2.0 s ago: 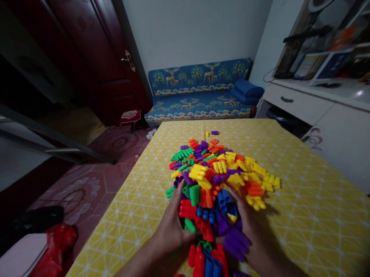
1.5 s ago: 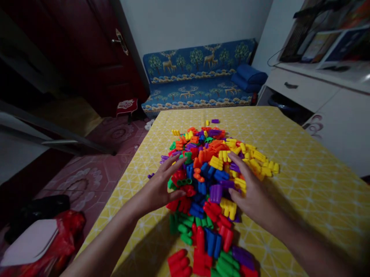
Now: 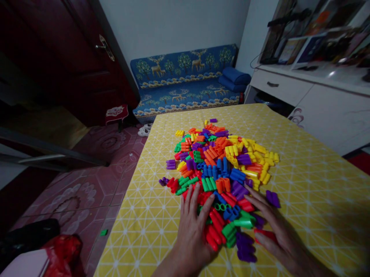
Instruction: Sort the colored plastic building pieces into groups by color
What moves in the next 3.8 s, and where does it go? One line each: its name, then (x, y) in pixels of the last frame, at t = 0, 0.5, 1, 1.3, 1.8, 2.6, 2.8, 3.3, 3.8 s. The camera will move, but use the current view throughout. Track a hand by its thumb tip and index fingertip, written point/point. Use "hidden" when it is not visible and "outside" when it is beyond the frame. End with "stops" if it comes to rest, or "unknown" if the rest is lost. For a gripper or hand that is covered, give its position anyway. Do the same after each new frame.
pile of colored plastic building pieces: (219, 173) (221, 170) (216, 173) (214, 174) (210, 178) (207, 172) (209, 172) (209, 176) (209, 180)
left hand: (222, 233)/(214, 196) (207, 199)/(204, 178) (168, 162)/(166, 157) (174, 157)/(175, 152) (167, 160)/(171, 152) (168, 160)/(173, 155) (168, 161)/(172, 154) (167, 160)/(170, 153) (165, 159)/(166, 157)
right hand: (252, 230)/(247, 199) (225, 221)/(218, 201) (263, 143)/(259, 139) (244, 147)/(237, 139) (198, 177)/(192, 156) (202, 121)/(203, 124) (196, 126)/(194, 130) (195, 149)/(187, 147) (219, 139)/(216, 139)

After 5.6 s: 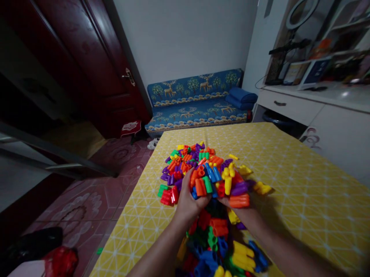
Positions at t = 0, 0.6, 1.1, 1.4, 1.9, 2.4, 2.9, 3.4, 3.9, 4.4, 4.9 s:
pile of colored plastic building pieces: (208, 192) (209, 195) (213, 197) (212, 203) (204, 198) (190, 200) (188, 198) (189, 193) (190, 206) (191, 218) (185, 204)
left hand: (210, 193)/(194, 167) (162, 163)/(159, 161) (205, 164)/(204, 154) (189, 176)/(189, 167) (173, 164)/(177, 157) (164, 165)/(173, 161) (165, 166)/(171, 162) (165, 166)/(171, 161) (157, 166)/(167, 160) (157, 228)/(156, 194) outside/(169, 231)
right hand: (214, 192)/(221, 166) (255, 170)/(258, 161) (234, 173)/(233, 161) (249, 168)/(244, 159) (221, 174)/(220, 164) (197, 177)/(200, 165) (215, 166)/(208, 161) (213, 147)/(211, 145) unknown

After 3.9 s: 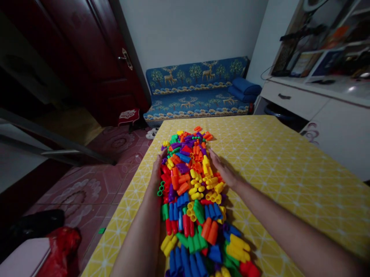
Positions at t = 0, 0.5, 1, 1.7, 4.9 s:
pile of colored plastic building pieces: (190, 192) (192, 204) (186, 191) (178, 189) (180, 181)
left hand: (159, 154)/(168, 148) (159, 212)/(157, 181) (177, 256)/(170, 214) (161, 254)/(163, 221) unknown

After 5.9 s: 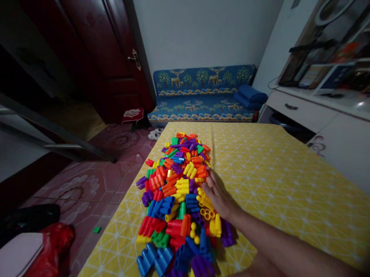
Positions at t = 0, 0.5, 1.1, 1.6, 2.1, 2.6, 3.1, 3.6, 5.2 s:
pile of colored plastic building pieces: (180, 196) (183, 204) stops
yellow plastic building piece: hidden (214, 207) (214, 207) (214, 207) (214, 207) (232, 200) (245, 195) (243, 229) (257, 155)
yellow plastic building piece: hidden hidden hidden hidden hidden (221, 199) (216, 194) (235, 212) (263, 200)
right hand: (204, 183)/(206, 170) (251, 190)/(237, 188) (237, 200)/(231, 197) (255, 190)/(247, 186) (227, 202)/(223, 191) (231, 198)/(228, 190) (241, 192)/(238, 188) (225, 207)/(222, 195) (255, 202)/(252, 187)

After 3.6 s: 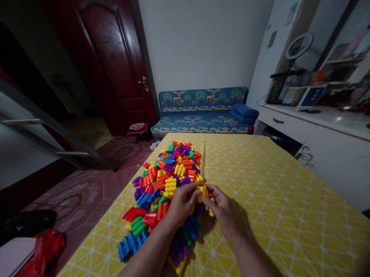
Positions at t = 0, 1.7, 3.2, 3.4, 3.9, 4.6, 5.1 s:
yellow plastic building piece: (210, 208) (236, 156) stops
yellow plastic building piece: (202, 192) (238, 195) (241, 163) stops
yellow plastic building piece: (171, 185) (171, 185) (173, 182) (189, 185) (230, 185) (236, 164) (236, 162)
left hand: (201, 190)/(204, 185) (200, 192)/(204, 191) (174, 186)/(176, 177) (186, 188)/(188, 179) (195, 194)/(199, 190) (193, 193)/(197, 191) (185, 184)/(187, 177)
right hand: (202, 195)/(202, 188) (236, 200)/(234, 187) (216, 190)/(214, 185) (211, 194)/(210, 185) (231, 184)/(232, 179) (225, 172)/(233, 164) (221, 178)/(230, 169)

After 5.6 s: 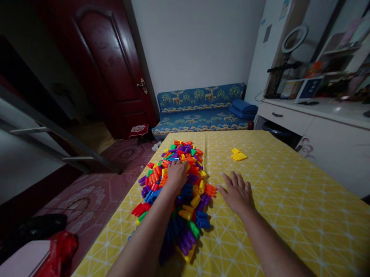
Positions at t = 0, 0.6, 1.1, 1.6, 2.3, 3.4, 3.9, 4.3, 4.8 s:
yellow plastic building piece: (186, 166) (200, 165) (215, 181) (227, 166) (228, 153) stops
yellow plastic building piece: hidden hidden hidden hidden hidden hidden (197, 183) (203, 182) (210, 177)
yellow plastic building piece: hidden hidden hidden hidden hidden hidden (191, 173) (191, 174) (199, 175)
left hand: (184, 170)/(188, 162) (202, 170)/(201, 165) (213, 184)/(209, 169) (204, 195)/(205, 182) (202, 191)/(203, 180) (193, 182)/(197, 174) (189, 174)/(189, 170) (190, 174)/(189, 169) (197, 175)/(196, 171)
right hand: (219, 185)/(225, 174) (223, 183)/(224, 175) (218, 183)/(218, 178) (226, 181)/(235, 171) (229, 154)/(236, 149) (205, 188)/(203, 170) (210, 184)/(203, 178) (206, 190)/(200, 179) (211, 182)/(210, 172)

